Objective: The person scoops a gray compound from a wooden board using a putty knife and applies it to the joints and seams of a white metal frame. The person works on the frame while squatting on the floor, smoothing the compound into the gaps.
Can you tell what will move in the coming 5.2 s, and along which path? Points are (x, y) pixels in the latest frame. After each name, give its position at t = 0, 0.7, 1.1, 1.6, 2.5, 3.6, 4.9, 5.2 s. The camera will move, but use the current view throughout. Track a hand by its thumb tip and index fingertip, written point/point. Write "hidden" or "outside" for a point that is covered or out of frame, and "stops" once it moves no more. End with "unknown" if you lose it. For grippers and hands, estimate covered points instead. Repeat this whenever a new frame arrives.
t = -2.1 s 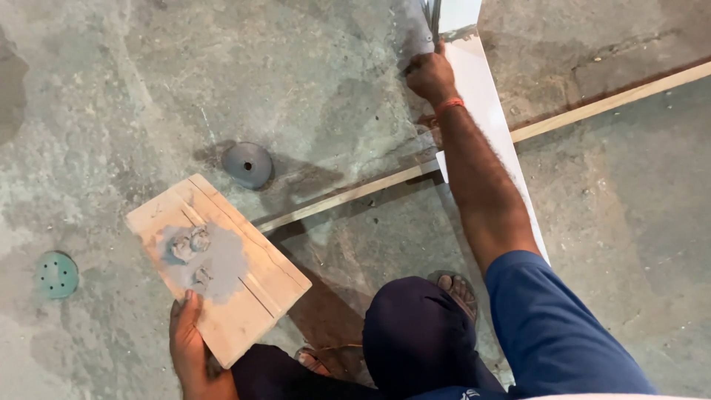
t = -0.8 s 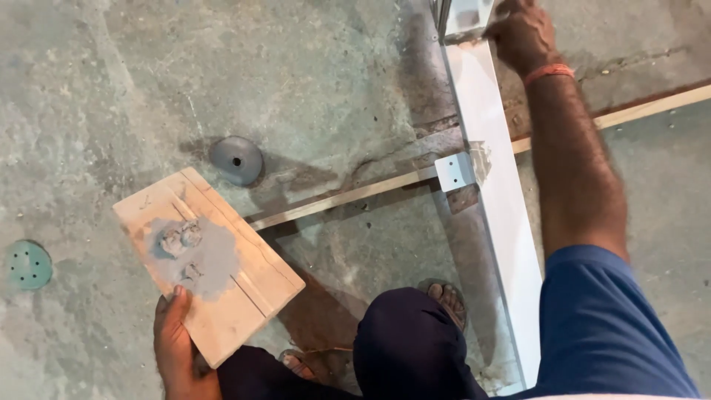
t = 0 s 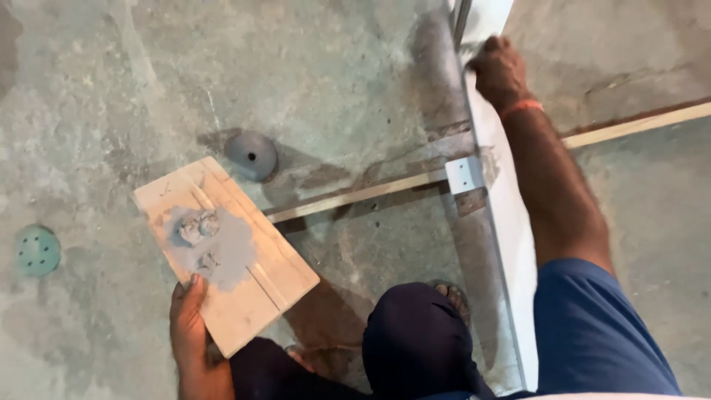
wooden board with gray putty: (226, 256) (227, 253) (228, 255) (205, 277) (190, 290) hidden hidden hidden
small flat metal putty knife: (472, 63) (261, 303) (231, 332) (212, 316) (273, 291) hidden hidden outside
left hand: (197, 280)/(202, 265) (199, 279)/(202, 264) (201, 276)/(206, 264) (183, 298)/(191, 286) (180, 333)/(184, 313) unknown
right hand: (476, 67)/(467, 66) (286, 294)/(268, 292) (247, 330)/(217, 338) (242, 311)/(204, 316) (292, 310)/(262, 296) unknown

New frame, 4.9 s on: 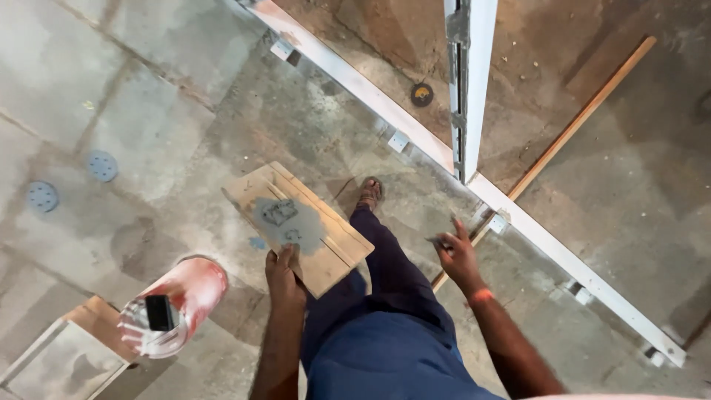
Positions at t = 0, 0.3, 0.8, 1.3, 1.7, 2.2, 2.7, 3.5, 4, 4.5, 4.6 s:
wooden board with gray putty: (298, 228) (303, 184) (308, 121) (295, 92) (299, 87) (302, 89) (303, 87) (303, 91) stops
small flat metal putty knife: (438, 241) (415, 180) (402, 166) (402, 156) (403, 143) (411, 137) (408, 143) (414, 136) (419, 146) stops
left hand: (288, 246)/(283, 239) (294, 196)/(291, 194) (301, 130)/(297, 126) (291, 104)/(288, 97) (291, 100)/(288, 91) (294, 101)/(294, 92) stops
right hand: (437, 245)/(438, 240) (413, 183)/(413, 175) (403, 165)/(411, 152) (403, 159)/(403, 156) (405, 143)/(404, 141) (411, 135)/(411, 137) (409, 144)/(410, 142) (414, 138)/(412, 136) (421, 146)/(420, 147) (415, 143)/(418, 144) (416, 149)/(418, 149)

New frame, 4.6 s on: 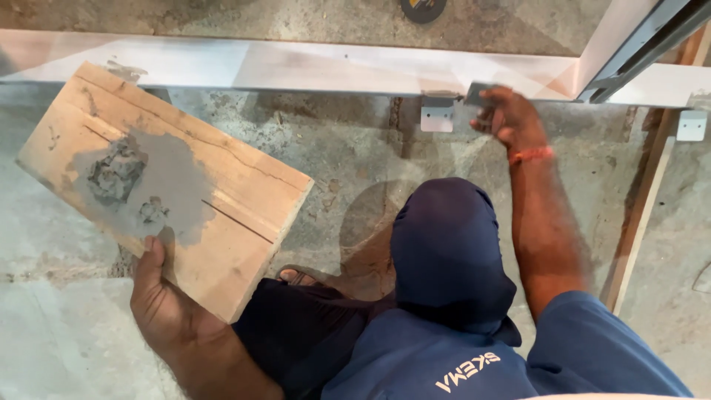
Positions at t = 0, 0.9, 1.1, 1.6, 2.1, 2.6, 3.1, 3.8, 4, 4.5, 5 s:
wooden board with gray putty: (164, 190) (169, 186) (166, 185) (155, 188) (146, 199) (131, 207) (140, 209) (137, 207) (135, 209) (131, 208) (62, 277)
small flat metal putty knife: (481, 94) (478, 82) (483, 85) (465, 132) (470, 81) hidden hidden hidden hidden hidden hidden
left hand: (153, 243)/(152, 214) (159, 238)/(153, 202) (159, 236)/(152, 203) (151, 244)/(139, 210) (143, 260)/(128, 223) (133, 267)/(117, 230) (136, 267)/(123, 232) (133, 265)/(122, 230) (132, 267)/(118, 234) (127, 268)/(116, 232) (67, 328)/(55, 307)
right hand: (484, 96)/(487, 93) (484, 82)/(483, 86) (489, 83)/(482, 87) (469, 132)/(457, 132) (460, 89)/(416, 94) (462, 125)/(450, 106) (455, 121)/(444, 109) (458, 119)/(437, 110) (456, 124)/(437, 106) (453, 138)/(450, 131) (448, 112)/(418, 97)

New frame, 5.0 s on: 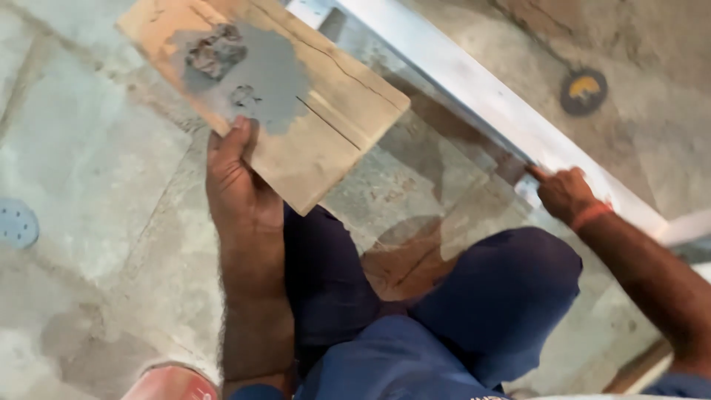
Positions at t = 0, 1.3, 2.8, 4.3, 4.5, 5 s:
wooden board with gray putty: (262, 84) (253, 110) (257, 109) (251, 107) stops
small flat metal putty knife: hidden (271, 89) outside hidden hidden hidden
left hand: (239, 124)/(231, 103) (247, 141)/(248, 135) (246, 147)/(252, 152) stops
right hand: (550, 191)/(531, 164) (272, 94)/(272, 91) outside outside outside outside

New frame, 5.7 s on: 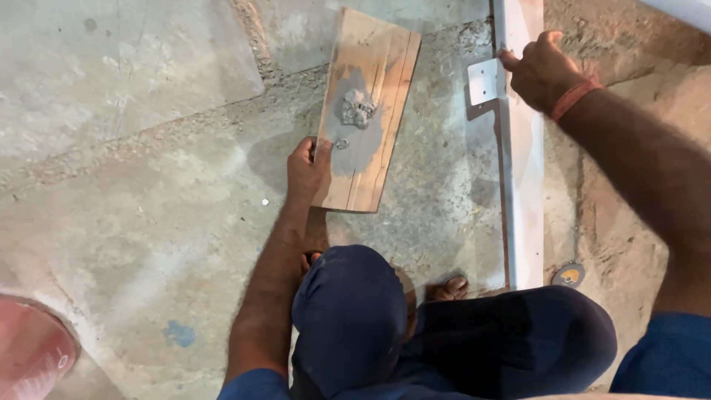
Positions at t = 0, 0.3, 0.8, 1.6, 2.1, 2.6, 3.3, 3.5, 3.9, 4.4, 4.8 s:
wooden board with gray putty: (366, 111) (365, 112) (365, 111) (352, 111) (352, 112) (352, 110) (351, 111) (350, 110) (348, 113) (352, 119) (354, 123)
small flat metal putty knife: hidden hidden hidden (498, 121) (534, 87) (544, 89) (521, 97) (537, 87) (469, 104) (473, 188) (547, 182)
left hand: (328, 143)/(325, 147) (329, 142)/(327, 146) (327, 143)/(325, 146) (319, 138)/(315, 144) (317, 140)/(314, 145) (318, 140)/(315, 144) (316, 138)/(313, 142) (315, 137)/(311, 142) (315, 134)/(307, 139) (320, 134)/(316, 137) (329, 150)/(322, 134)
right hand: (533, 84)/(518, 61) (534, 87)/(534, 86) (532, 89)/(535, 88) (500, 129)/(498, 128) (541, 89)/(535, 95) (551, 91)/(544, 92) (526, 102)/(521, 106) (543, 94)/(538, 94) (472, 107)/(470, 108) (476, 198)/(474, 190) (532, 232)/(524, 220)

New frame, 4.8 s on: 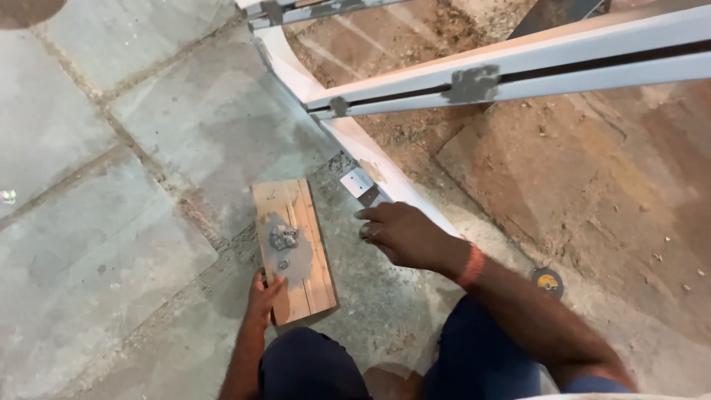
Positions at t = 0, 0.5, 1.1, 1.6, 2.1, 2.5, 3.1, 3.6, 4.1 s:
wooden board with gray putty: (294, 250) (278, 207) (287, 218) (259, 208) (280, 204) (293, 205) (297, 207) (303, 217) (308, 243)
small flat metal putty knife: (362, 209) (397, 168) (423, 150) (409, 145) (391, 142) (384, 147) (379, 148) (378, 155) (432, 200)
left hand: (283, 276)/(275, 269) (261, 239)/(251, 226) (306, 240)/(286, 225) (285, 223)/(266, 212) (295, 221)/(276, 212) (301, 221)/(286, 214) (303, 222)/(287, 219) (308, 230)/(293, 224) (323, 267)/(314, 257)
right hand: (372, 241)/(368, 237) (397, 182)/(384, 173) (415, 154)/(416, 149) (403, 148)/(405, 142) (386, 148)/(386, 143) (384, 152)/(384, 145) (378, 152)/(377, 146) (378, 157)/(375, 150) (430, 207)/(428, 199)

